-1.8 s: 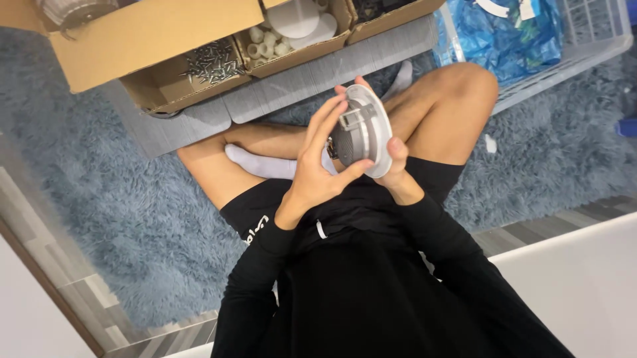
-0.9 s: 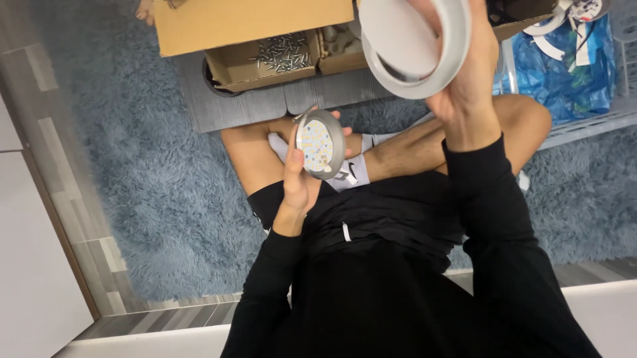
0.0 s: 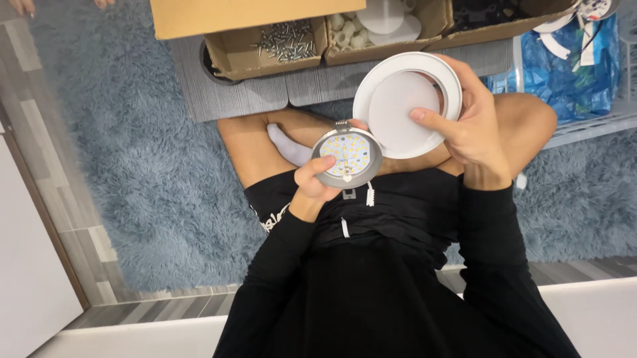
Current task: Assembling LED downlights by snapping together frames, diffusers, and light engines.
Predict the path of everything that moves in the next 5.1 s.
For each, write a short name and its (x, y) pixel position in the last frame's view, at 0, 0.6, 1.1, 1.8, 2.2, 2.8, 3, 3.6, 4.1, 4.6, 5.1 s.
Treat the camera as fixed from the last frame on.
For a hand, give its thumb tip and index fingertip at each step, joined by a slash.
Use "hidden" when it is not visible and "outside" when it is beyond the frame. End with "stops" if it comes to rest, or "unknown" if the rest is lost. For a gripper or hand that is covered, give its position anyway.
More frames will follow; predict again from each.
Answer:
gray ribbed LED light engine: (346, 157) (343, 168) (320, 149) (264, 119) (267, 127) (321, 76) (326, 24) outside outside outside outside
large white ring frame: (407, 105) (392, 107) (357, 86) (306, 7) (300, 15) (281, 29) (281, 29) (281, 29) (281, 29) (287, 42) (305, 28)
large frosted diffuser disc: (403, 109) (397, 109) (366, 86) outside (319, 1) outside hidden hidden hidden hidden hidden
left hand: (333, 161)/(363, 128) (333, 175)/(356, 132) (308, 151)/(325, 114) (225, 106)/(271, 78) (258, 162)/(266, 84) (343, 135)/(307, 25) (317, 51)/outside outside (305, 1)/outside (324, 20)/outside (349, 32)/outside
right hand: (413, 113)/(430, 58) (396, 117)/(428, 52) (370, 139)/(403, 40) (312, 63)/outside (322, 66)/outside (359, 58)/(365, 20) (373, 4)/outside outside outside (346, 2)/outside outside

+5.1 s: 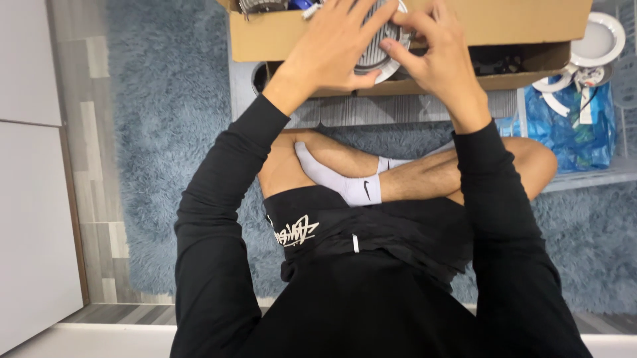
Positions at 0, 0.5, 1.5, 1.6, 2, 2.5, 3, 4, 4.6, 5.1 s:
gray ribbed LED light engine: (378, 42) (396, 75) (394, 150) (395, 155) (392, 178) (422, 164) (422, 166) hidden hidden hidden
large white ring frame: (373, 44) (428, 87) (415, 157) (428, 160) (465, 177) (498, 167) (486, 165) (544, 151) (558, 57) hidden
large frosted diffuser disc: hidden hidden hidden hidden hidden hidden hidden (511, 154) (545, 60) hidden
left hand: (382, 68)/(394, 6) (409, 118)/(419, 38) (407, 187)/(403, 113) (407, 188)/(404, 118) (403, 215)/(400, 154) (441, 191)/(430, 127) (435, 193)/(428, 135) (431, 184)/(436, 151) (300, 160)/(292, 149) (294, 157)/(289, 150)
right hand: (384, 41)/(394, 22) (429, 124)/(450, 21) (420, 176)/(419, 83) (426, 188)/(418, 89) (441, 208)/(445, 119) (453, 178)/(442, 108) (453, 171)/(434, 116) (538, 159)/(537, 146) (551, 64)/(555, 57) (529, 68)/(539, 58)

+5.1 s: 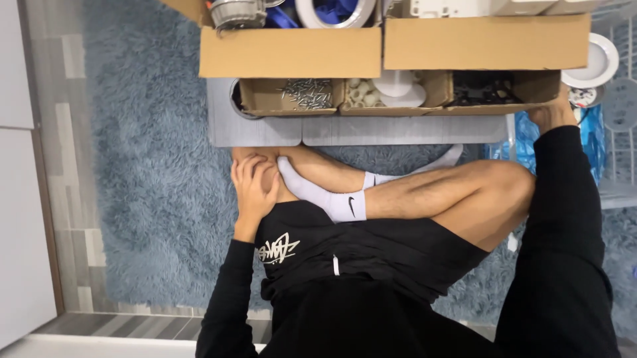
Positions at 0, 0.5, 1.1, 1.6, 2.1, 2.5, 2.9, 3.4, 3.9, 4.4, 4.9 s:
small white ring frame: hidden hidden hidden hidden hidden (340, 160) (341, 150) (348, 146) stops
small frosted diffuser disc: (394, 83) (394, 83) (394, 83) (394, 83) (394, 83) (394, 83) (395, 84) (395, 85) (396, 87) (358, 143) (353, 144)
left hand: (277, 174)/(272, 166) (278, 169)/(275, 164) (330, 108)/(337, 106) unknown
right hand: (520, 88)/(530, 78) (532, 106)/(530, 96) (482, 140)/(504, 138) (480, 138)/(499, 135) (473, 144)/(489, 147) (430, 151)/(430, 127) (352, 97)/(360, 98) (394, 80)/(395, 79) (413, 82)/(414, 89) (367, 143)/(376, 131) (364, 142)/(371, 128)

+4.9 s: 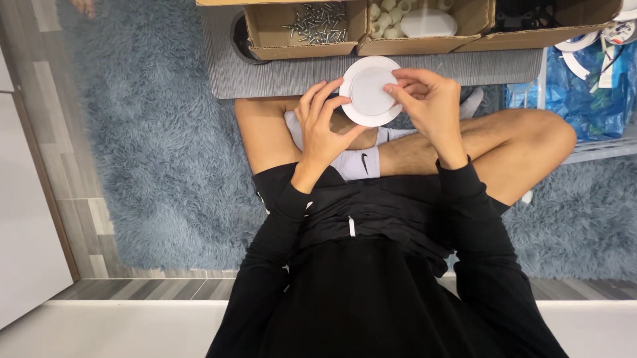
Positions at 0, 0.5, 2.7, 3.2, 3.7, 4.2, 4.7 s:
small white ring frame: (372, 92) (374, 91) outside stops
small frosted diffuser disc: (374, 91) (374, 91) outside outside outside hidden hidden
right hand: (386, 88)/(395, 71) (385, 88)/(399, 64) (423, 35)/(431, 10) (421, 44)/(429, 19) (447, 17)/outside outside outside

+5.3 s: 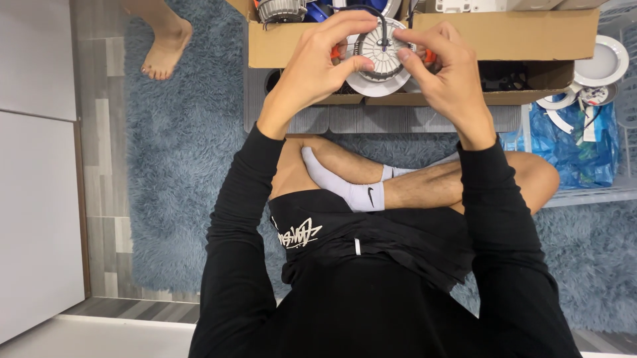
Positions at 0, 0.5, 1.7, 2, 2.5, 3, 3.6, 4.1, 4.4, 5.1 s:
small white ring frame: (378, 61) (378, 61) (381, 57) (383, 57) (414, 99) (421, 116) (423, 121) (422, 128) (410, 139) (480, 179)
finned light engine with orange clips: (381, 53) (378, 54) (382, 57) (382, 56) (397, 100) (400, 122) (405, 126) (403, 131) (394, 141) hidden
left hand: (374, 61)/(379, 28) (370, 66)/(376, 36) (380, 83)/(395, 33) (381, 78)/(394, 32) (402, 137)/(404, 68) (411, 158)/(407, 88) (415, 160)/(411, 95) (415, 164)/(409, 102) (407, 175)/(397, 112) (406, 195)/(410, 159)
right hand: (401, 51)/(397, 33) (397, 57)/(392, 40) (396, 58)/(391, 42) (398, 56)/(392, 40) (445, 123)/(432, 50) (450, 138)/(429, 62) (446, 136)/(430, 65) (439, 138)/(422, 73) (419, 171)/(413, 91) (496, 180)/(494, 167)

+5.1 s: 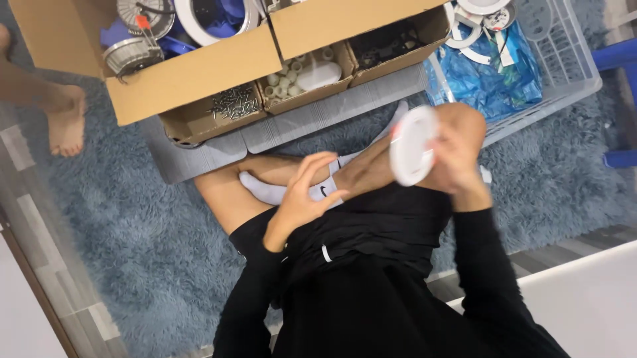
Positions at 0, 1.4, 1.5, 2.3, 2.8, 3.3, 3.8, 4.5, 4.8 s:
small white ring frame: hidden hidden hidden hidden hidden (164, 27) (222, 78) (230, 84) (231, 85)
left hand: (345, 192)/(334, 157) (293, 183)/(288, 178) (294, 184)/(287, 177) (191, 35)/(180, 12) unknown
right hand: (432, 139)/(425, 127) (448, 16)/(451, 25) (447, 22)/(450, 23) (429, 59)/(440, 58) (428, 58)/(435, 59) (430, 60)/(436, 61) (468, 46)/(475, 39) (283, 103)/(299, 96) (275, 107)/(303, 95)

